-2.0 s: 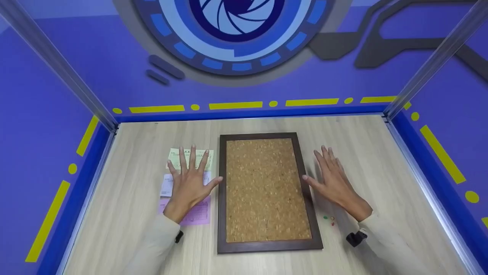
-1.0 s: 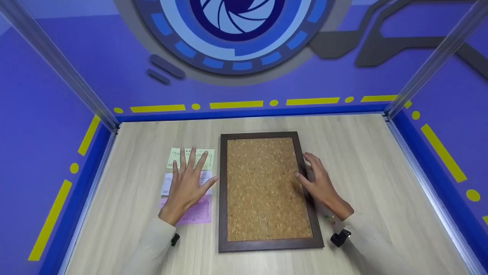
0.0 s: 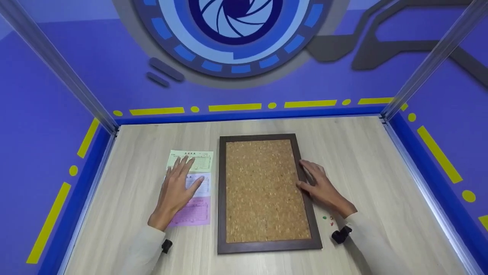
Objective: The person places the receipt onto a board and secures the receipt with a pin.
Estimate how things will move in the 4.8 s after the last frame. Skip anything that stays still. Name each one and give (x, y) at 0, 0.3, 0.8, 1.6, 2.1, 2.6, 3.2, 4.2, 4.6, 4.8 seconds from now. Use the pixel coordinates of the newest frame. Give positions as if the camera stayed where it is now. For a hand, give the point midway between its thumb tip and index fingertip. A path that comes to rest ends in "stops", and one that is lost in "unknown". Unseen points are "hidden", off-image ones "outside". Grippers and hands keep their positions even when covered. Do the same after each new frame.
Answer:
left hand: (201, 171) (197, 173) (193, 176) (179, 179) (172, 181) (171, 180) (172, 181) (171, 168) (173, 161) (174, 158)

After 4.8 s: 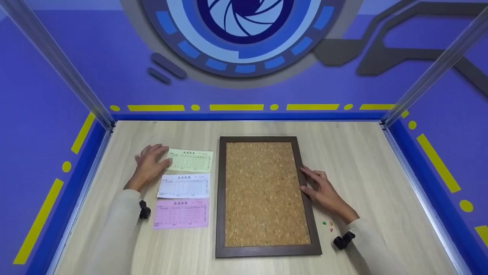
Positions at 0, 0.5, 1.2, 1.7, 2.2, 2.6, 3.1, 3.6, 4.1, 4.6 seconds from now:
light green paper receipt: (189, 160) (189, 160) (189, 162) (189, 163) (190, 157) (189, 155) (190, 154) (191, 151) (195, 149) (202, 147)
left hand: (172, 156) (172, 154) (170, 155) (173, 156) (172, 153) (172, 149) (173, 145) (175, 143) (177, 141) (184, 140)

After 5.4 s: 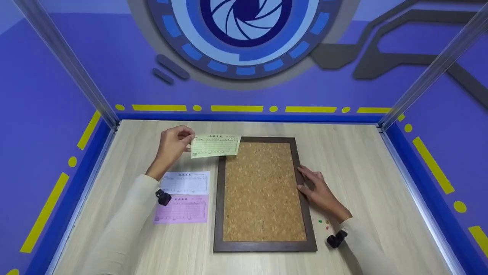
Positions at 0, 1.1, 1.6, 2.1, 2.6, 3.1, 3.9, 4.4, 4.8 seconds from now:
light green paper receipt: (215, 145) (225, 148) (232, 149) (239, 149) (246, 148) (251, 152) (256, 158) stops
left hand: (198, 138) (207, 140) (214, 142) (220, 142) (225, 142) (231, 145) (238, 150) (238, 153) (239, 155)
right hand: (299, 178) (300, 173) (281, 164) (269, 159) (268, 160) (275, 165) (280, 172) (283, 174) (284, 174)

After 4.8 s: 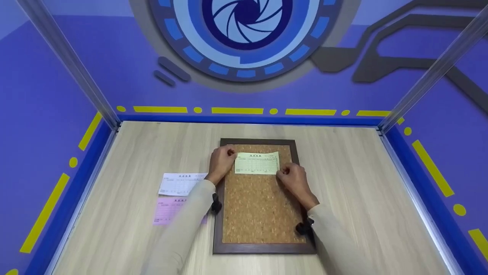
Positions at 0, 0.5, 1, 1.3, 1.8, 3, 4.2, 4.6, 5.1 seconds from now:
left hand: (239, 157) (239, 158) (241, 159) (241, 159) (241, 159) (242, 162) (242, 167) stops

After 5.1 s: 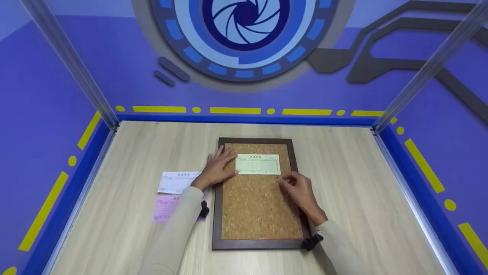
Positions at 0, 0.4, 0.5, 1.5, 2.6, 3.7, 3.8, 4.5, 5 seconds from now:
right hand: (284, 182) (296, 190) (301, 193) (319, 215) (319, 220) (320, 221) (320, 221) (319, 221) (320, 216)

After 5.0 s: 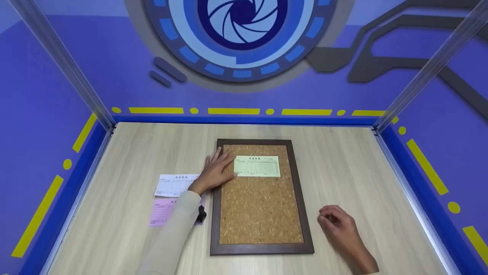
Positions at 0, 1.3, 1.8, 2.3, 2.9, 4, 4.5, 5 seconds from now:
green push pin: (319, 217) (293, 182) (284, 173) (275, 170) (266, 167) (254, 159) stops
right hand: (321, 219) (295, 184) (287, 176) (278, 174) (270, 169) (258, 162) stops

